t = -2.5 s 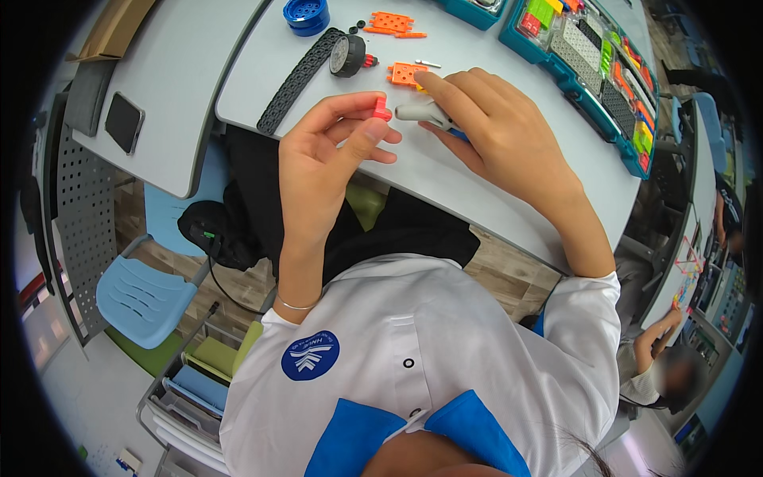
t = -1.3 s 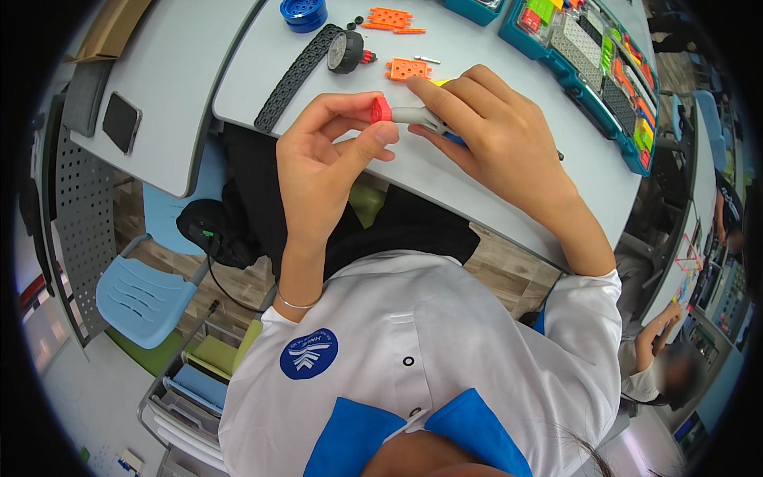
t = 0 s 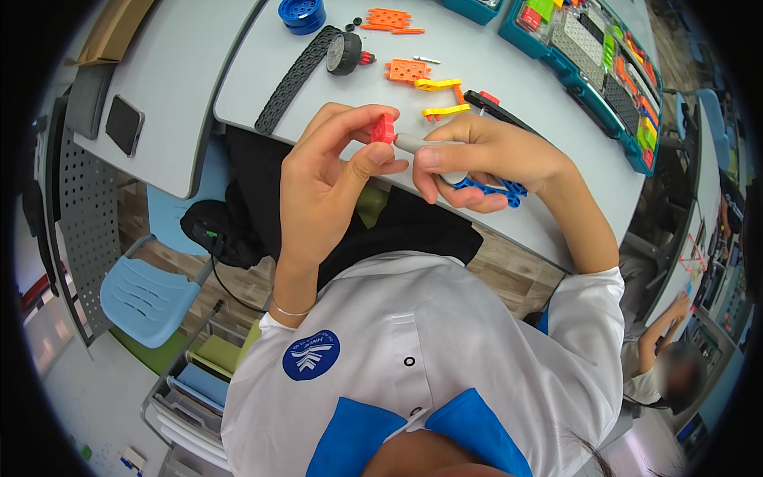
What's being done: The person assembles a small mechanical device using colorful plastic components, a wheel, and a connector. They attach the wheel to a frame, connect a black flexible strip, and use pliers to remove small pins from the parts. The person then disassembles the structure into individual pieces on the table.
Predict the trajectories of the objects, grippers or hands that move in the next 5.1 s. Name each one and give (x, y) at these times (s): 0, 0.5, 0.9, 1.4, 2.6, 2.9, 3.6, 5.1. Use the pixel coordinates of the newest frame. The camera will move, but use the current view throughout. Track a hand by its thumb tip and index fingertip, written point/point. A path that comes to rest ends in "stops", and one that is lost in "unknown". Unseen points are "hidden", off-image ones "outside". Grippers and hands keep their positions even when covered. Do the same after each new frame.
grey pliers with blue handles: (451, 163) (504, 59) (507, 74) (538, 53) (485, 76) (484, 74) (500, 73) (467, 118)
red square connector block: (383, 130) (346, 113) (422, 56) hidden (431, 49) hidden hidden (406, 102)
small red pin: hidden (461, 35) hidden hidden hidden hidden hidden (443, 44)
left hand: (367, 128)/(372, 101) (329, 100)/(368, 104) (466, 57)/(464, 50) (463, 49)/(464, 37) (432, 34)/(454, 29) (438, 35)/(456, 32) (460, 32)/(480, 29) (386, 62)/(404, 93)
right hand: (416, 158)/(441, 199) (473, 64)/(496, 71) (472, 83)/(486, 77) (524, 86)/(518, 56) (485, 103)/(497, 37) (483, 99)/(495, 35) (497, 95)/(510, 40) (457, 144)/(476, 113)

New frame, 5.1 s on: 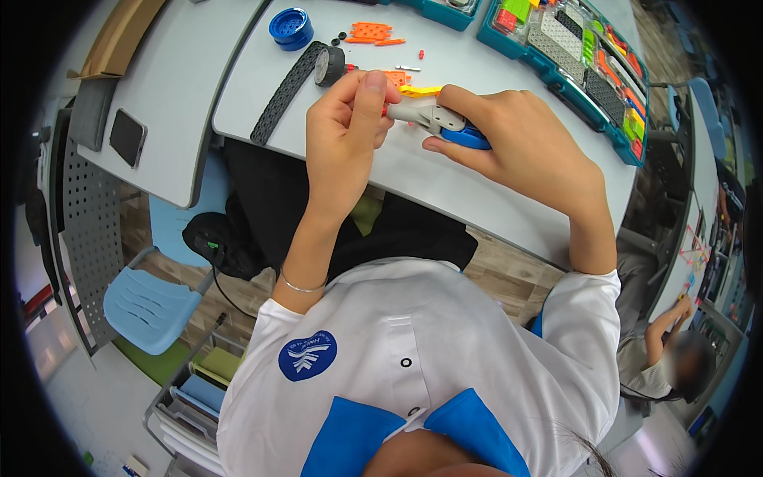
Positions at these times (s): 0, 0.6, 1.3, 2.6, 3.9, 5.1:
grey pliers with blue handles: (444, 120) (489, 68) (489, 75) (515, 81) (499, 79) (499, 79)
red square connector block: (385, 109) (273, 82) hidden (328, 112) stops
grey wheel with black tire: (329, 67) (329, 67) (329, 67) (327, 65) (383, 123) (375, 136)
small red pin: hidden (449, 54) (440, 59) (429, 53) stops
small red gear: (351, 68) (351, 68) hidden (349, 69) (414, 120) (396, 121)
left hand: (363, 73)/(383, 100) (287, 81)/(289, 74) (406, 96)/(405, 68) (344, 78)/(321, 44) (420, 126)/(421, 119) (389, 100)/(402, 113)
right hand: (436, 146)/(455, 115) (478, 82)/(496, 69) (480, 98)/(498, 74) (503, 101)/(519, 74) (434, 138)/(424, 108) (453, 105)/(446, 85)

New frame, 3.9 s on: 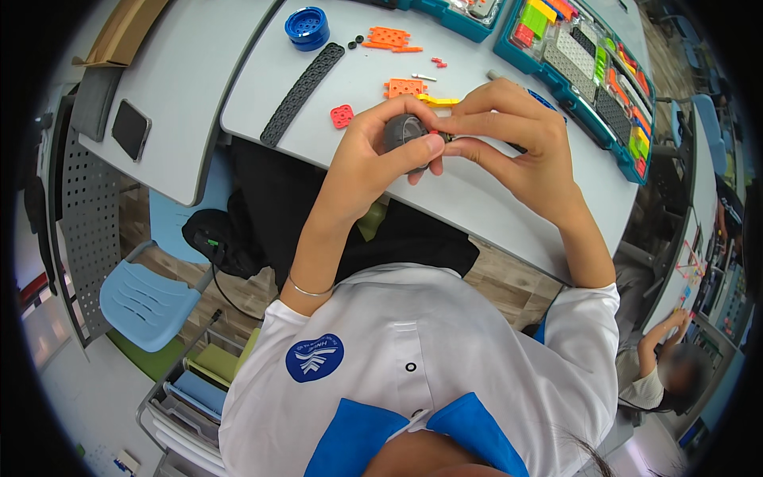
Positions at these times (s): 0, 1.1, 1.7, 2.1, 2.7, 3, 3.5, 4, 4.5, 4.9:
grey wheel with black tire: (405, 135) (396, 147) (352, 96) (401, 60) (360, 52) (338, 75) (271, 48) (267, 61) (274, 64) (274, 64)
long metal axle: hidden (441, 117) (478, 66) (476, 68) (472, 69) (469, 73) (463, 74) (469, 74) (455, 83) (448, 107)
small red gear: (435, 134) (416, 132) (412, 108) (409, 91) (406, 74) stops
left hand: (440, 139)/(439, 131) (409, 111)/(421, 124) (356, 64)/(367, 72) (400, 73)/(399, 52) (386, 69)/(391, 42) (365, 80)/(351, 49) (311, 50)/(286, 21) (300, 65)/(274, 40) (405, 90)/(409, 68) (435, 107)/(430, 142)
right hand: (452, 152)/(445, 122) (472, 120)/(467, 99) (506, 69)/(499, 58) (502, 75)/(499, 61) (496, 77)/(495, 65) (491, 80)/(492, 67) (488, 81)/(488, 69) (490, 81)/(489, 69) (482, 88)/(475, 73) (464, 116)/(455, 95)

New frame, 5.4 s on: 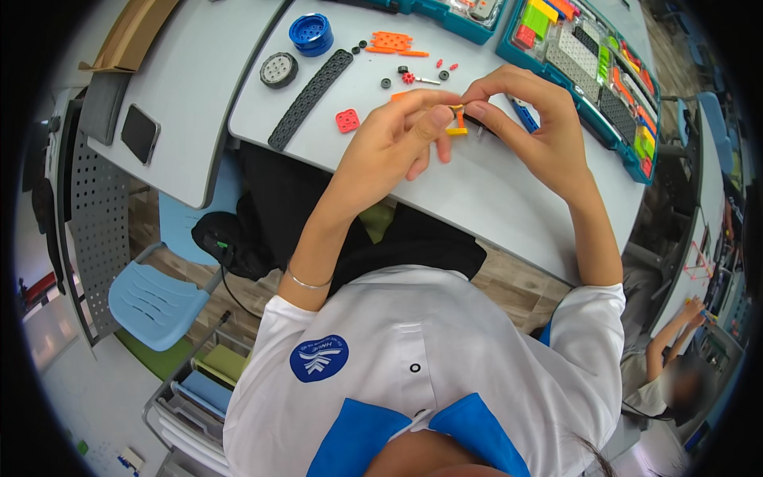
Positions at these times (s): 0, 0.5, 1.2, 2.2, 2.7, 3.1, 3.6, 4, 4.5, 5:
black perforated strip: (479, 123) (479, 123) (479, 123) (479, 123) (479, 123) (479, 123) (479, 123) (479, 123) (518, 131) (489, 159)
red square connector block: (488, 116) (488, 116) (488, 116) (488, 116) (488, 116) hidden hidden hidden (490, 113) (452, 143)
long metal axle: (481, 77) (508, 50) (497, 66) (347, 99) (370, 81) (359, 78) stops
short metal axle: (428, 80) (428, 80) (428, 80) (428, 80) (428, 80) (428, 80) (382, 62) (351, 82) stops
left hand: (450, 108)/(464, 125) (388, 71)/(379, 61) (397, 89)/(396, 51) (344, 116)/(345, 98) (364, 95)/(360, 81) (356, 84)/(349, 75) (337, 85)/(336, 79) (345, 87)/(343, 78) (339, 87)/(336, 75) (456, 155)/(463, 107)
right hand: (476, 111)/(474, 99) (540, 57)/(538, 47) (530, 69)/(527, 59) (480, 119)/(477, 102) (495, 144)/(496, 107) (456, 89)/(462, 83) (394, 66)/(399, 59) (370, 61)/(371, 53) (505, 135)/(508, 121) (483, 157)/(467, 170)

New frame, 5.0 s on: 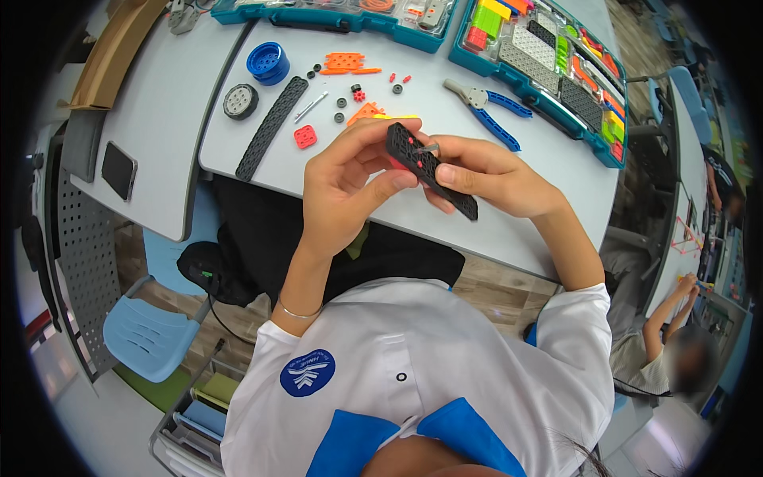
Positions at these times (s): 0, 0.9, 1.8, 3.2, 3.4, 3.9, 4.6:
grey pliers with blue handles: (476, 98) (476, 98) (476, 98) (470, 109) (469, 93) (417, 146) (414, 154)
black perforated strip: (432, 171) (398, 158) (450, 117) (458, 137) stops
red square connector block: (397, 160) (398, 161) (367, 134) (366, 134) (366, 135) (372, 137) (379, 147)
left hand: (408, 169)/(410, 121) (419, 173)/(415, 138) (372, 146)/(374, 112) (375, 147)/(371, 110) (374, 145)/(373, 110) (381, 152)/(383, 112) (383, 160)/(390, 127)
right hand: (435, 167)/(422, 182) (420, 167)/(417, 174) (436, 121)/(455, 101) (494, 126)/(496, 90) (493, 127)/(491, 84) (476, 164)/(456, 114) (465, 170)/(455, 118)

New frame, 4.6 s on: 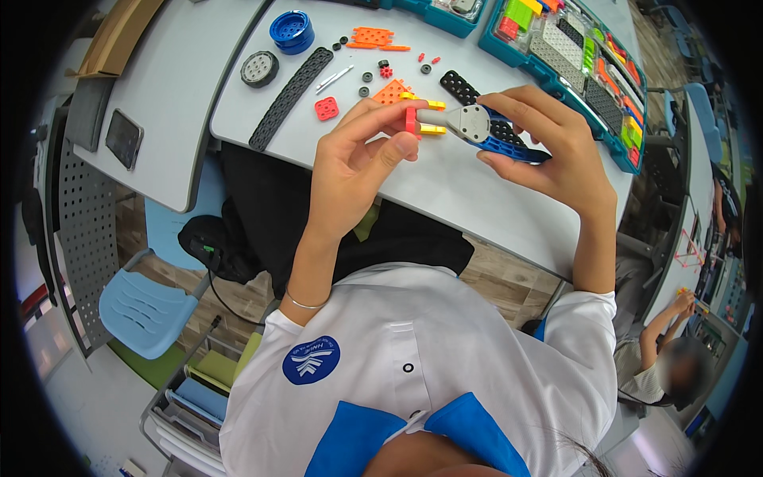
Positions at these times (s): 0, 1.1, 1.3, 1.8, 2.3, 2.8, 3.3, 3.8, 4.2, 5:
grey pliers with blue handles: (472, 124) (472, 85) (471, 88) (501, 84) (505, 104) (490, 134) (503, 114) (512, 97) (496, 103) (457, 131)
red square connector block: (411, 122) (319, 94) (342, 87) (395, 88) (425, 93) (396, 126) (375, 94) (390, 70) (371, 90) (391, 112)
small red pin: hidden (429, 74) (430, 75) (447, 68) (449, 91) (430, 130) hidden hidden hidden (404, 68)
left hand: (412, 136)/(420, 105) (316, 95)/(330, 78) (342, 90)/(355, 71) (403, 100)/(405, 76) (437, 108)/(438, 86) (427, 120)/(429, 127) (410, 87)/(407, 91) (410, 62)/(394, 59) (371, 75)/(404, 66) (366, 66)/(427, 84)
right hand: (492, 156)/(488, 102) (483, 109)/(494, 80) (483, 112)/(492, 81) (513, 115)/(514, 81) (518, 130)/(515, 95) (505, 162)/(501, 119) (514, 140)/(514, 97) (517, 125)/(518, 88) (500, 136)/(502, 92) (473, 153)/(471, 108)

